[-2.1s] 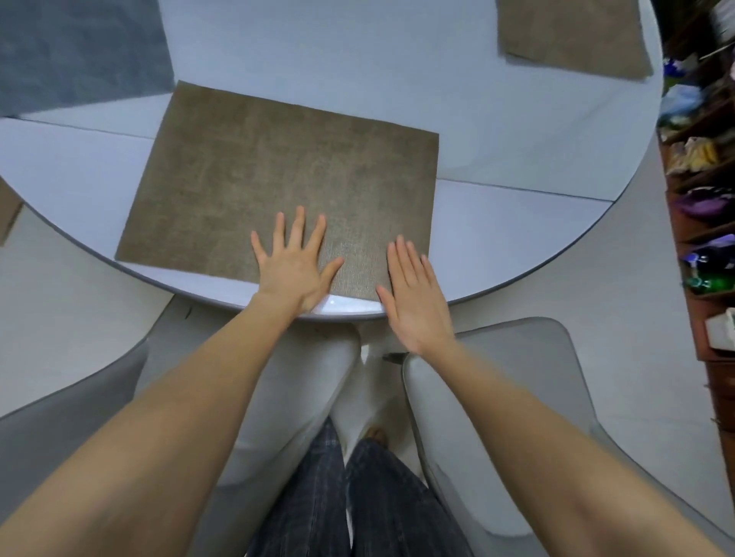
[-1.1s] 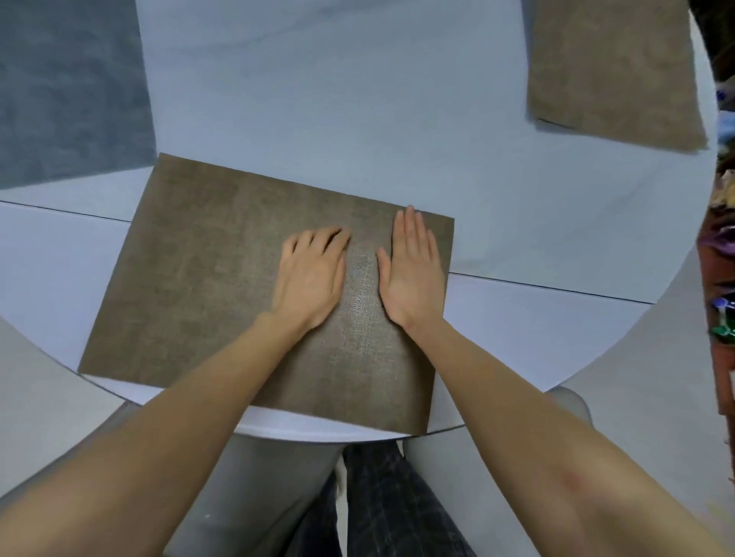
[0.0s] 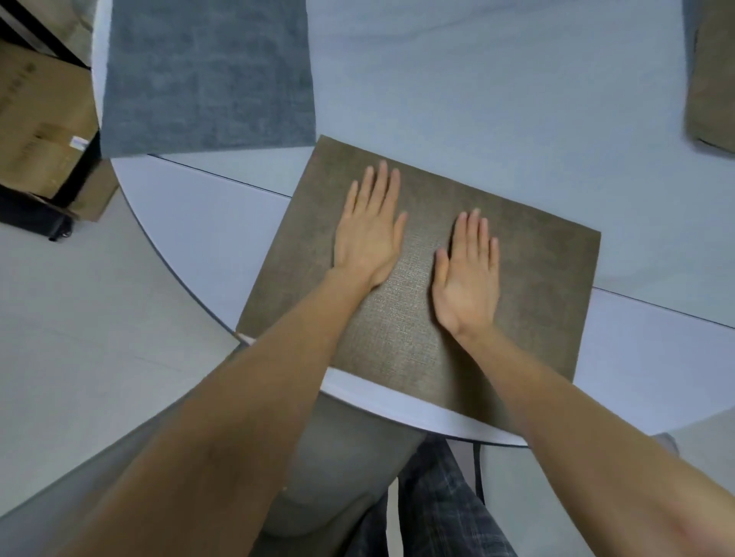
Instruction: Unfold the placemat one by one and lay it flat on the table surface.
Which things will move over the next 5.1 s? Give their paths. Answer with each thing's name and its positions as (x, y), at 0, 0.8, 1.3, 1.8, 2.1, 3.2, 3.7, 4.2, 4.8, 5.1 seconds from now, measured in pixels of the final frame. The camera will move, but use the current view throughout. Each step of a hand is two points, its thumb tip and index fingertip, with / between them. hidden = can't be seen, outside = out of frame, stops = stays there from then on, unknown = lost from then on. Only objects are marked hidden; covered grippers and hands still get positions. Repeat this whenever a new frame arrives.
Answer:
left hand: (397, 212)/(380, 173) (397, 307)/(392, 264) (419, 411)/(398, 383) outside unknown
right hand: (448, 249)/(471, 217) (458, 338)/(479, 300) (601, 440)/(600, 428) outside unknown

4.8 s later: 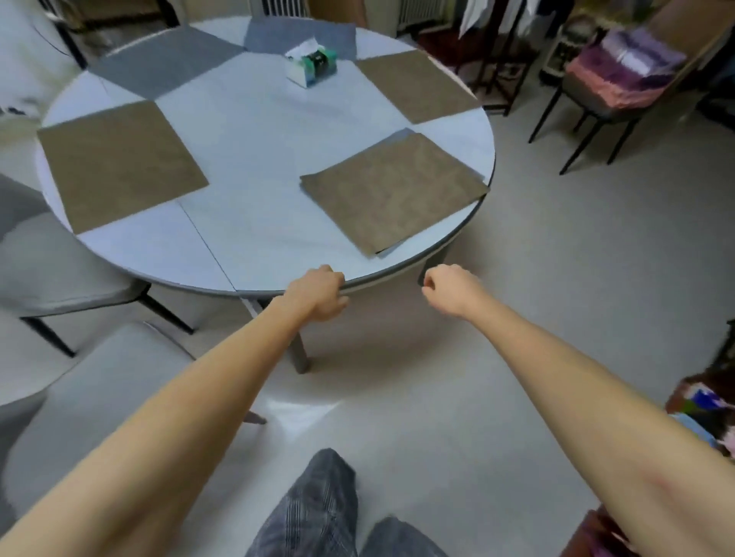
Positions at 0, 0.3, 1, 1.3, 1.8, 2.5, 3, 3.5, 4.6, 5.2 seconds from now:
brown placemat: (395, 189) (395, 189) (395, 188) (394, 180) (345, 135) (263, 201) (277, 210) (283, 216) stops
left hand: (345, 294)/(340, 282) (367, 232)/(360, 210) (414, 233)/(391, 199) (396, 210)/(396, 202) (318, 138)/(324, 120) (188, 237)/(206, 225) (201, 256)/(221, 247) (206, 264)/(228, 252) (207, 278)/(223, 249) (218, 280)/(222, 258)
right hand: (427, 284)/(428, 286) (439, 232)/(433, 224) (439, 207)/(416, 190) (444, 194)/(423, 191) (394, 110)/(381, 112) (292, 234)/(270, 220) (314, 244)/(284, 230) (325, 258)/(292, 235) (294, 267)/(295, 242) (290, 270)/(294, 244)

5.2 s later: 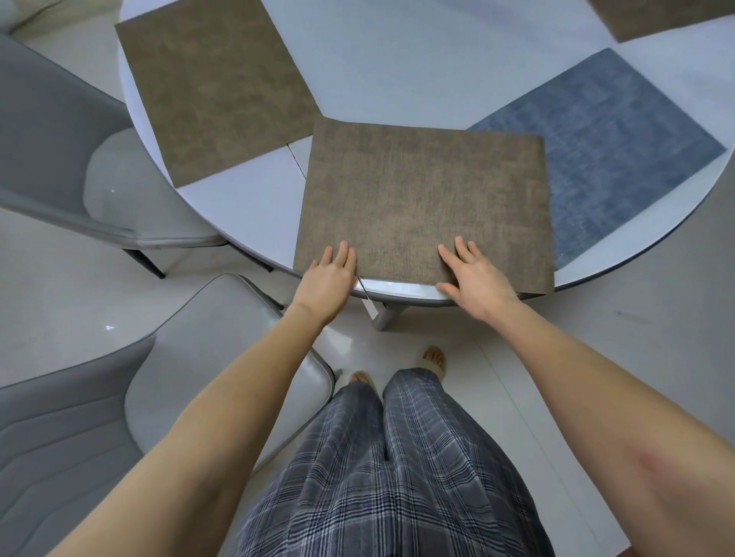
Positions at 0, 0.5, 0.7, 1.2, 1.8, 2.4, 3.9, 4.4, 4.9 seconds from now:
left hand: (345, 277)/(348, 247) (402, 239)/(399, 215) (371, 250)/(363, 216) (338, 228)/(325, 215) (359, 147)/(331, 117) (353, 148)/(332, 121) (489, 172)/(471, 145) (490, 242)/(467, 211) (487, 249)/(469, 214)
right hand: (438, 279)/(443, 240) (438, 237)/(442, 213) (433, 236)/(445, 212) (423, 211)/(433, 197) (377, 165)/(385, 140) (380, 169)/(385, 141) (541, 191)/(551, 164) (508, 237)/(515, 212) (505, 233)/(517, 201)

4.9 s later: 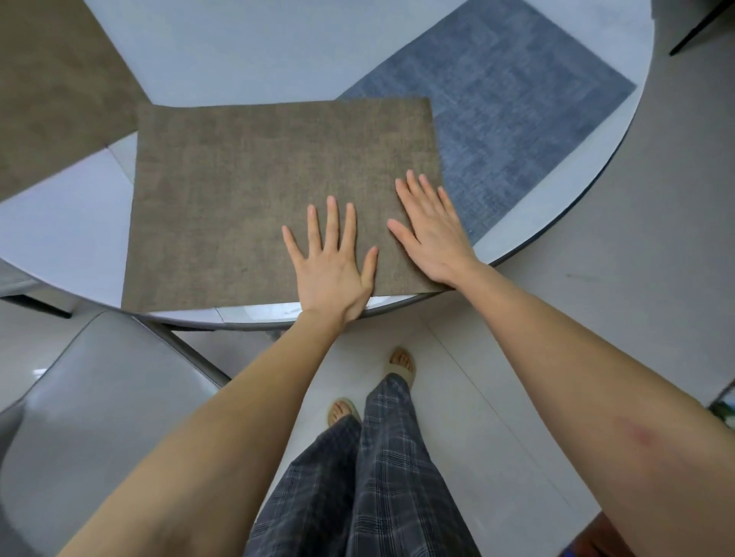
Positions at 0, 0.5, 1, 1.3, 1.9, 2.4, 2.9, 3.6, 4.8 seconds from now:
blue placemat: (505, 109) (505, 109) (505, 109) (505, 109) (505, 109) (505, 109) (483, 132) (564, 64) (592, 19)
left hand: (371, 245)/(346, 204) (371, 244)/(347, 204) (370, 237)/(345, 196) (367, 240)/(346, 198) (367, 238)/(344, 195) (396, 220)/(324, 156) (370, 131)/(309, 135) (385, 133)/(317, 120) (417, 137)/(370, 106)
right hand: (390, 221)/(401, 179) (418, 289)/(404, 239) (421, 278)/(411, 231) (420, 281)/(411, 237) (415, 243)/(416, 204) (392, 146)/(396, 109) (379, 84)/(371, 54) outside outside

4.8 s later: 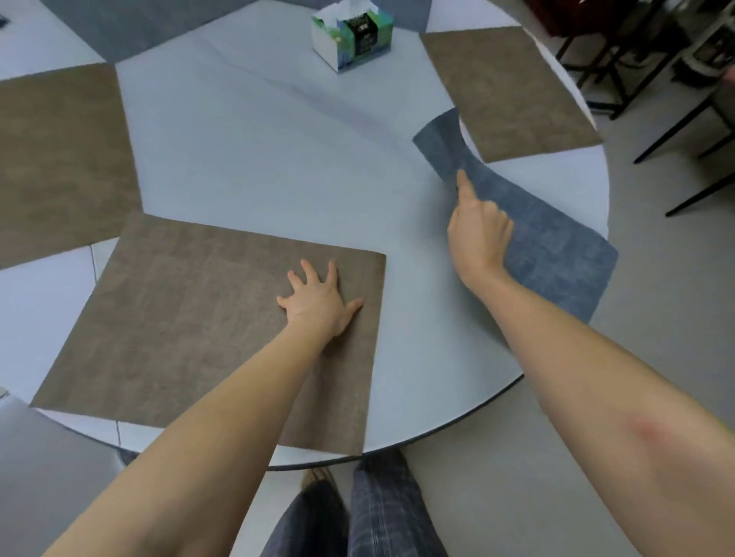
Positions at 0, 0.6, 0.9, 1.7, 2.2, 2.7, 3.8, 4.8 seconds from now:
blue placemat: (531, 235) (471, 235) (471, 235) (482, 229) (494, 173) (584, 190) (487, 147) (511, 248)
left hand: (362, 296)/(329, 257) (334, 299)/(319, 259) (328, 299)/(317, 260) (376, 280)/(391, 237) (430, 229)/(437, 187) (510, 175)/(490, 192) (487, 228)/(468, 197) (521, 342)/(506, 299)
right hand: (477, 206)/(470, 164) (356, 296)/(357, 262) (363, 288)/(379, 256) (443, 305)/(463, 254) (532, 222)/(518, 242) (636, 185)/(597, 179) (549, 152)/(510, 137) (574, 254)/(543, 237)

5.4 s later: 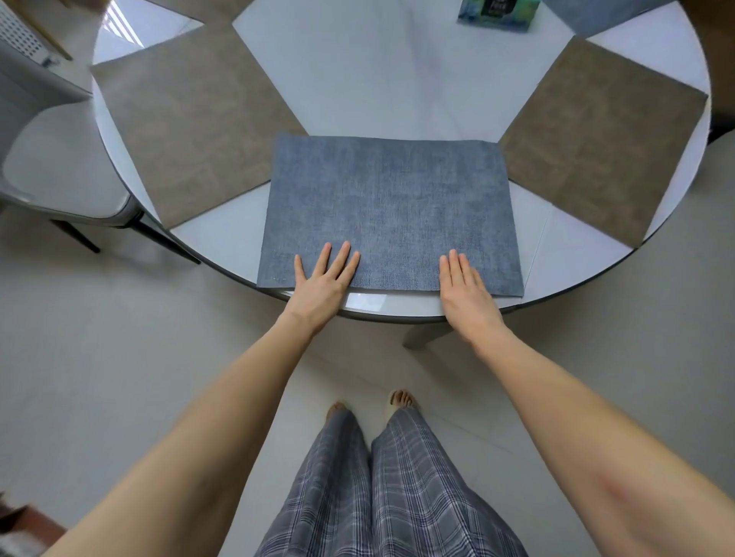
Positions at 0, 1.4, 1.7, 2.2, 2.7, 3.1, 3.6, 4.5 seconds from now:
left hand: (325, 283)/(355, 247) (355, 278)/(354, 244) (356, 281)/(353, 246) (341, 238)/(332, 208) (315, 267)/(296, 233) (321, 165)/(317, 154) (340, 153)/(321, 132) (431, 196)/(426, 169)
right hand: (462, 284)/(452, 250) (457, 285)/(454, 257) (457, 289)/(453, 259) (376, 233)/(383, 204) (368, 236)/(381, 207) (347, 171)/(349, 142) (403, 159)/(414, 137) (453, 213)/(470, 191)

